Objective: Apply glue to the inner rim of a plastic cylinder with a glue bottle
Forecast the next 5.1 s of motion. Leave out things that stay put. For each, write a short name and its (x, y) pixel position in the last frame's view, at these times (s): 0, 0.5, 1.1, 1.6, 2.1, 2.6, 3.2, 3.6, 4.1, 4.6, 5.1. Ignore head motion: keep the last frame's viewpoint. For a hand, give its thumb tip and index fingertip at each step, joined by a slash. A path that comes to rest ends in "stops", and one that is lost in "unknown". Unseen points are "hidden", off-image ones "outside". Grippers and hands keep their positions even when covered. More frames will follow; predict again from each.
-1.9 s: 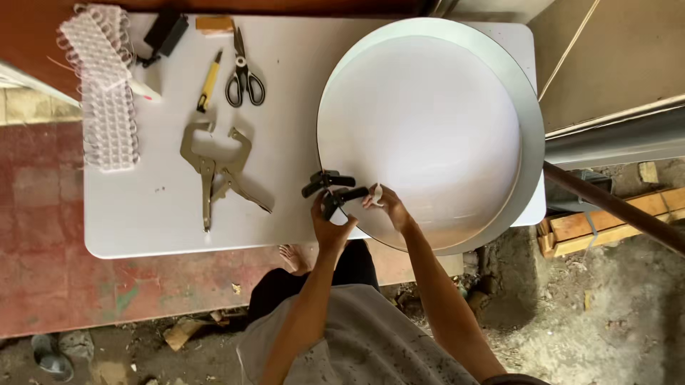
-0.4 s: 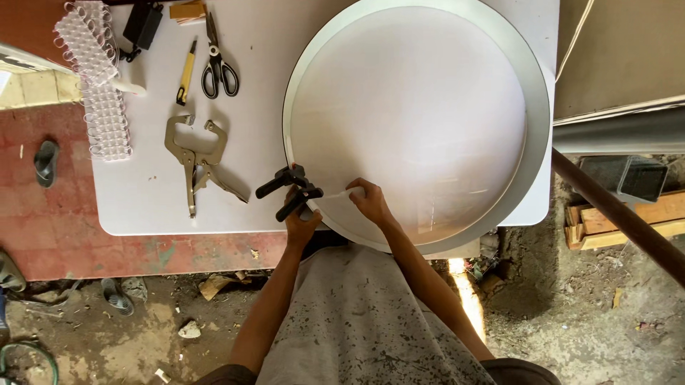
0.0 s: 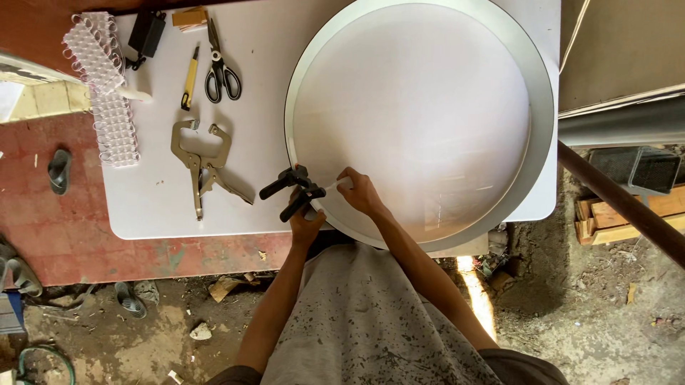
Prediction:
large round plastic cylinder: (420, 120) (419, 119) (419, 120) (419, 120) (419, 120) (417, 120) (415, 121) (413, 121) (400, 125) (395, 128) (390, 131)
small white glue bottle: (342, 184) (338, 182) (339, 180) (336, 180) (335, 181) (333, 181) (343, 193) (416, 185) (357, 211) (330, 202) (330, 204)
right hand: (341, 186)/(338, 180) (335, 184)/(335, 179) (335, 183)/(336, 178) (332, 183)/(332, 178) (331, 185)/(332, 179) (331, 186)/(330, 180) (340, 197)/(340, 191) (413, 193)/(421, 184) (343, 216)/(347, 210) (313, 209)/(324, 203) (319, 203)/(326, 209)

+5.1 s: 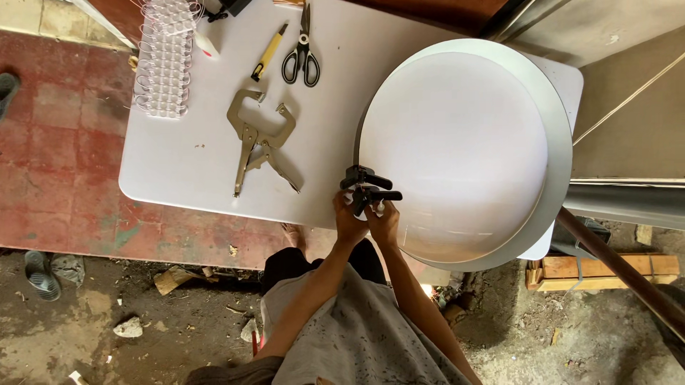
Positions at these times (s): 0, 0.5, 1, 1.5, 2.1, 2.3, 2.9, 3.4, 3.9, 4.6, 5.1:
large round plastic cylinder: (463, 155) (463, 154) (465, 152) (474, 152) (480, 158) (475, 161) (471, 158) (475, 157) (474, 156) (482, 153) (485, 154)
small white glue bottle: (379, 209) (382, 206) (401, 217) (415, 204) (398, 195) (404, 200) (420, 191) (408, 180) (400, 172) stops
left hand: (374, 210)/(367, 199) (375, 210)/(366, 192) (376, 214)/(369, 191) (373, 216)/(367, 197) (378, 214)/(365, 188) (372, 213)/(362, 193) (368, 216)/(358, 197) (369, 210)/(373, 207) (368, 212)/(362, 193) (380, 194)/(378, 195) (384, 193)/(381, 193)
right hand: (367, 205)/(375, 212) (367, 205)/(374, 210) (388, 215)/(394, 218) (415, 210)/(412, 200) (400, 198)/(397, 191) (405, 203)/(400, 193) (418, 195)/(414, 185) (407, 183)/(402, 175) (402, 174)/(396, 169) stops

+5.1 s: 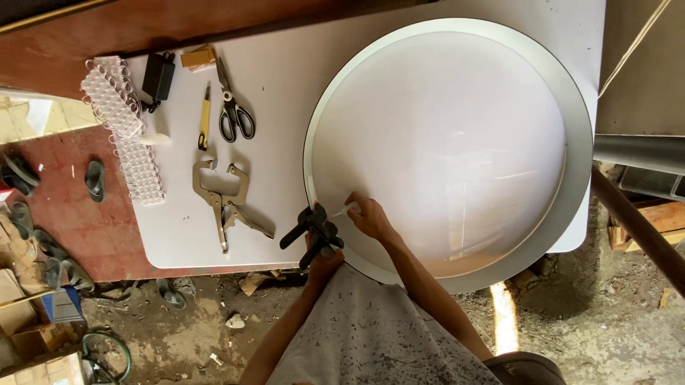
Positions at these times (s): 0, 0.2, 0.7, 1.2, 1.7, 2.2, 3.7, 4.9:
large round plastic cylinder: (447, 155) (448, 154) (447, 157) (447, 156) (446, 158) (441, 165) (416, 188) (445, 154)
small white glue bottle: (351, 207) (350, 207) (350, 210) (350, 212) (380, 216) (375, 252) (341, 264) (379, 276)
black spring clamp: (306, 221) (306, 221) (306, 221) (306, 221) (306, 221) (306, 221) (306, 221) (339, 221)
black spring clamp: (322, 241) (322, 241) (322, 241) (322, 241) (322, 241) (322, 241) (322, 241) (351, 245)
left hand: (337, 230)/(330, 234) (335, 234)/(328, 239) (338, 239)/(333, 236) (345, 245)/(319, 226) (342, 247)/(323, 226) (342, 245)/(322, 227) (341, 256)/(319, 231) (328, 195)/(330, 190)
right hand: (350, 209)/(345, 204) (350, 209)/(344, 203) (349, 213)/(345, 207) (350, 214)/(345, 209) (379, 223)/(378, 211) (368, 262)/(366, 252) (335, 256)/(343, 262) (374, 262)/(368, 252)

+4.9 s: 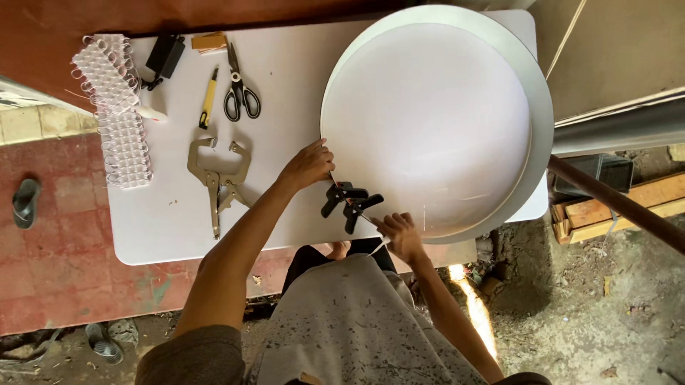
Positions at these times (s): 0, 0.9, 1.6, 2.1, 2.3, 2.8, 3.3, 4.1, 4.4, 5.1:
large round plastic cylinder: (437, 124) (430, 110) (429, 110) (431, 110) (433, 109) (432, 111) (432, 108) (428, 105) (420, 103) (409, 112)
small white glue bottle: (383, 243) (398, 212) (396, 216) (395, 214) (405, 218) (374, 210) (355, 171) (431, 171) (417, 172) (344, 131)
black spring clamp: (340, 195) (364, 193) (365, 192) (367, 194) (366, 194) (365, 196) (349, 178) (355, 178) stops
black spring clamp: (359, 209) (386, 201) stops
left hand: (327, 175)/(329, 170) (351, 196)/(360, 178) (353, 195)/(355, 180) (358, 186)/(355, 181) (358, 184)/(355, 181) (356, 189)/(355, 181) (348, 191)/(349, 177) (364, 198)/(348, 191) (386, 197)/(367, 198) (412, 232)/(377, 211)
right hand: (378, 229)/(371, 220) (386, 218)/(393, 211) (382, 204)/(392, 206) (391, 203)/(392, 207) (393, 210)/(399, 214) (351, 224)/(377, 208) (335, 193)/(356, 176) (420, 166)/(420, 172) (407, 167)/(406, 175) (344, 135)/(338, 132)

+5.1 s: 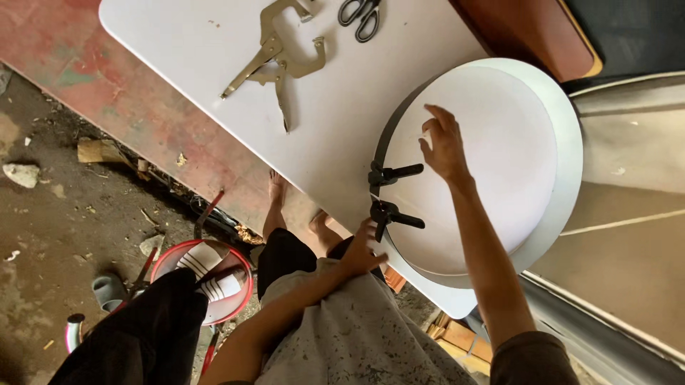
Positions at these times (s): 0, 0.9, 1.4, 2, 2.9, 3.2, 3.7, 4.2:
large round plastic cylinder: (478, 173) (445, 200) (440, 197) (439, 201) (437, 196) stops
small white glue bottle: (428, 137) (423, 95) (427, 90) (404, 103) (409, 99) (384, 110) (382, 115) (391, 107)
black spring clamp: (387, 175) (364, 142) (363, 142) (364, 141) (368, 133) stops
black spring clamp: (390, 216) (344, 185) (345, 183) (346, 183) (339, 179) stops
left hand: (387, 256)/(375, 216) (336, 204)/(333, 188) (333, 223)/(333, 232) (378, 143)/(354, 152) (346, 141)/(356, 147) (341, 143)/(354, 149) (340, 149)/(353, 155) (353, 143)/(355, 149)
right hand: (422, 138)/(426, 132) (420, 97)/(429, 92) (414, 92)/(419, 92) (401, 112)/(404, 100) (402, 106)/(402, 98) (383, 116)/(380, 112) (381, 124)/(381, 120) (390, 119)/(389, 114)

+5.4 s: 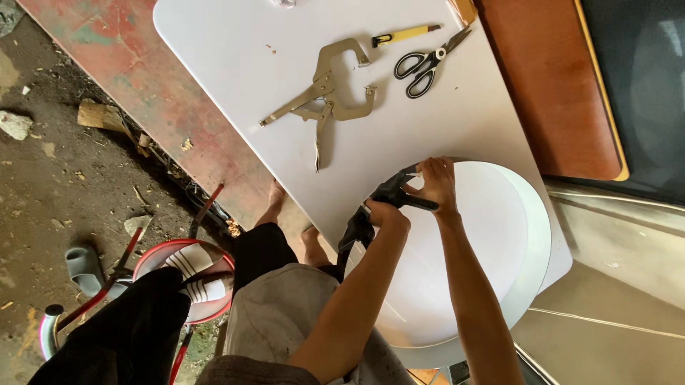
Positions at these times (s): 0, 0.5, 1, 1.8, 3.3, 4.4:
large round plastic cylinder: (445, 261) (444, 261) (444, 262) (439, 254) (448, 267) (495, 288)
small white glue bottle: (420, 173) (419, 176) (425, 172) (425, 180) (342, 295) (429, 237)
black spring clamp: (398, 192) (397, 192) (398, 193) (401, 197) (375, 180) (406, 233)
black spring clamp: (358, 228) (358, 228) (358, 228) (358, 228) (342, 225) (391, 279)
left hand: (368, 192)/(374, 205) (370, 192)/(376, 204) (369, 192)/(377, 203) (372, 192)/(382, 204) (422, 137)/(429, 160) (411, 211)/(423, 194)
right hand: (399, 179)/(416, 170) (407, 178)/(418, 171) (407, 177)/(421, 175) (413, 173)/(422, 169) (339, 289)/(346, 291) (397, 227)/(425, 240)

